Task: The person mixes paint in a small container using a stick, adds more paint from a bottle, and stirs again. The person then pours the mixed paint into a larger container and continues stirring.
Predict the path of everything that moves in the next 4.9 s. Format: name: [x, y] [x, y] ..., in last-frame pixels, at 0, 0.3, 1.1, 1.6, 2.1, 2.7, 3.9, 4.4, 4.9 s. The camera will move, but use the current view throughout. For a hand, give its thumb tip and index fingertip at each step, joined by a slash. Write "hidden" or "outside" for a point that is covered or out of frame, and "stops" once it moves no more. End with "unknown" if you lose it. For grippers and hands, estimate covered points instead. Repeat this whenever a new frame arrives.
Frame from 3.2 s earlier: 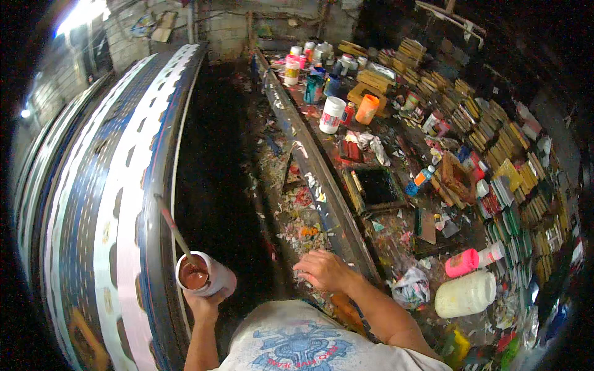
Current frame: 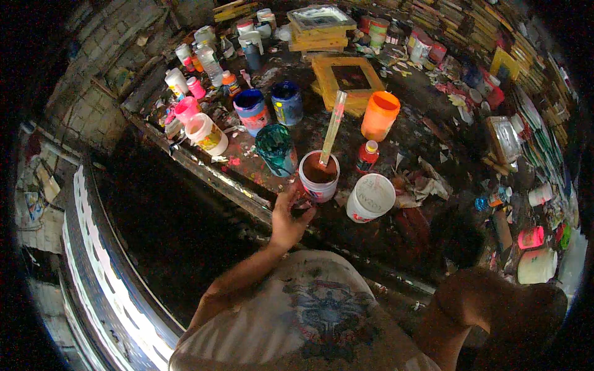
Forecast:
small orange pigment bottle with blue label: [230, 84] [230, 84] [230, 84] [230, 84] [248, 85] [212, 53] [227, 179] [253, 202] [271, 161]
small white bottle cap: [226, 75] [226, 75] [226, 75] [226, 75] [218, 63] [206, 45] [243, 180] [289, 207] [343, 236]
left hand: [311, 209]/[299, 185] [267, 213]/[266, 210] [211, 189]/[214, 197] [203, 90]/[201, 69] [246, 93]/[255, 81] [214, 57]/[217, 33] [241, 199]/[232, 160] [269, 220]/[271, 185] [275, 177]/[280, 141]

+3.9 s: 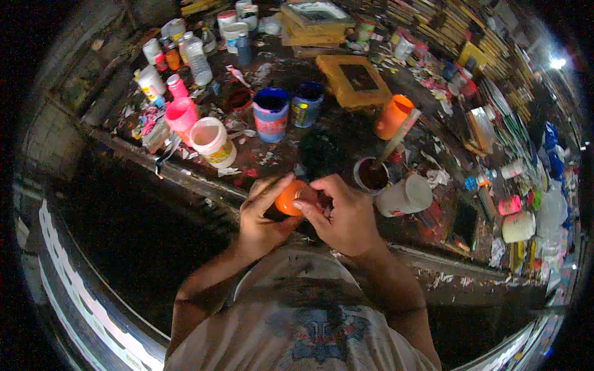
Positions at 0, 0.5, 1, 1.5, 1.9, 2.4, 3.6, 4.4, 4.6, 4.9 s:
small orange pigment bottle with blue label: [291, 198] [326, 220] [343, 173] [349, 162] [350, 156] [354, 156] [361, 155] stops
small white bottle cap: [305, 197] [364, 217] [411, 233] [411, 244] stops
left hand: [298, 217]/[293, 176] [331, 233]/[341, 198] [335, 188]/[353, 152] [334, 171]/[359, 142] [335, 164]/[361, 138] [341, 161]/[366, 138] [343, 160]/[376, 141] [344, 158]/[375, 139] [344, 159]/[375, 140] [345, 160]/[377, 144]
right hand: [297, 204]/[314, 187] [349, 233]/[351, 220] [405, 240]/[415, 229] [404, 251]/[416, 239] [403, 254]/[414, 241] [402, 253]/[414, 240] [401, 253]/[413, 240] [400, 252]/[410, 240] stops

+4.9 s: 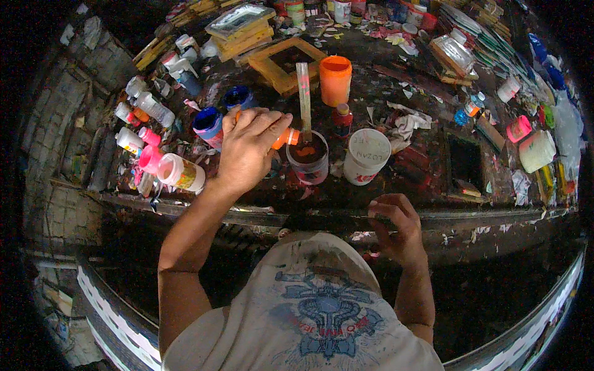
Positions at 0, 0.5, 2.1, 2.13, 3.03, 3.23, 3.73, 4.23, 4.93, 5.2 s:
small white tub of brown paint: [308, 158] [308, 158] [308, 158] [308, 158] [312, 166] [331, 201] [380, 307] [430, 359] outside outside
flat wooden stirring stick: [304, 101] [304, 101] [300, 111] [300, 113] [328, 130] [357, 192] [401, 366] outside outside outside
small orange pigment bottle with blue label: [279, 137] [276, 137] [224, 172] [223, 170] [218, 165] [218, 165] [218, 165] [218, 165] hidden hidden
small white bottle cap: [373, 212] [357, 204] [215, 162] [213, 161] [207, 158] [207, 158] [207, 158] hidden hidden hidden
left hand: [271, 147]/[288, 118] [281, 152]/[277, 113] [233, 177]/[215, 163] [234, 181]/[211, 166] [327, 193]/[311, 151] [342, 230]/[339, 178] [363, 315]/[396, 289] [403, 358]/[439, 343] outside [415, 370]/outside
right hand: [374, 222]/[373, 208] [359, 211]/[359, 193] [321, 85]/[315, 84] [320, 86]/[313, 88] [375, 126]/[333, 141] [412, 233]/[354, 205] outside/[395, 355] outside outside outside

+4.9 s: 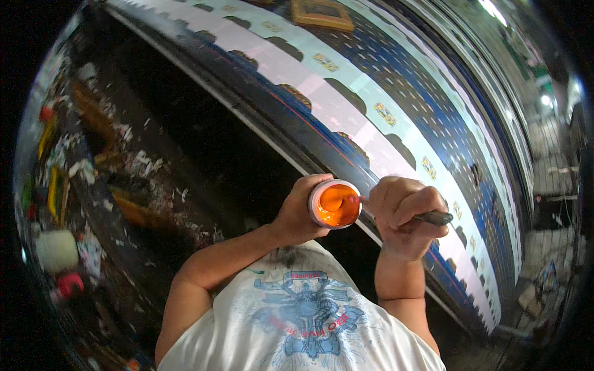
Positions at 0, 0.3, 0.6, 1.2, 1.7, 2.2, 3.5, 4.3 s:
flat wooden stirring stick: [420, 216] [406, 219] [397, 215] [392, 207] [391, 208] [400, 204] [389, 209] [397, 208]
right hand: [445, 247]/[393, 224] [431, 244]/[383, 228] [413, 244]/[374, 221] [420, 230]/[376, 215] [419, 231]/[376, 212] [422, 226]/[379, 210] [425, 230]/[377, 215] [432, 235]/[379, 216]

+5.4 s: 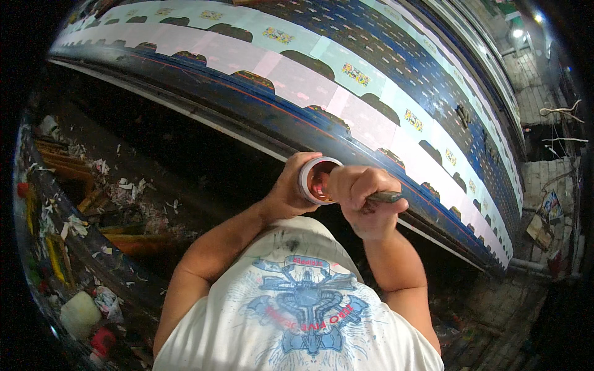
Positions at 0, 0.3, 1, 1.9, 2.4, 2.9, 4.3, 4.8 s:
flat wooden stirring stick: [376, 198] [379, 194] [387, 193] [392, 186] [378, 184] [351, 190] [395, 181] [378, 199]
right hand: [421, 221]/[364, 204] [426, 213]/[369, 201] [440, 209]/[374, 204] [440, 201]/[391, 190] [487, 206]/[442, 198] [436, 208]/[396, 194] [437, 201]/[380, 185] [422, 213]/[364, 201]

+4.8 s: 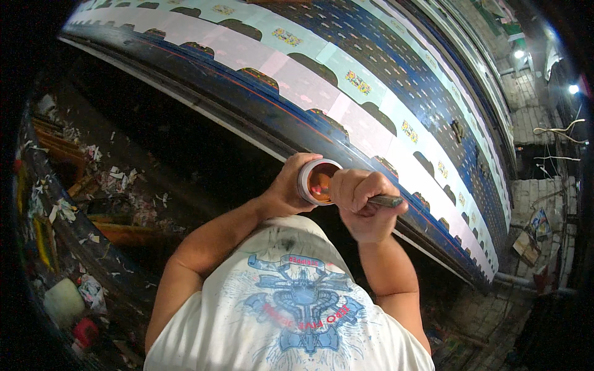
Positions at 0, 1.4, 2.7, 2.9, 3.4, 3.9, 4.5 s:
small white tub of brown paint: [318, 182] [179, 152] [72, 212] [79, 235] [92, 288] [80, 247] [58, 163]
flat wooden stirring stick: [379, 200] [130, 129] hidden hidden hidden hidden hidden
left hand: [317, 206]/[320, 157] [205, 168]/[165, 131] [85, 192]/[61, 223] [91, 219]/[73, 253] [99, 268]/[86, 302] [92, 234]/[76, 264] [70, 148]/[49, 168]
right hand: [420, 215]/[364, 202] [125, 119]/[147, 144] unknown

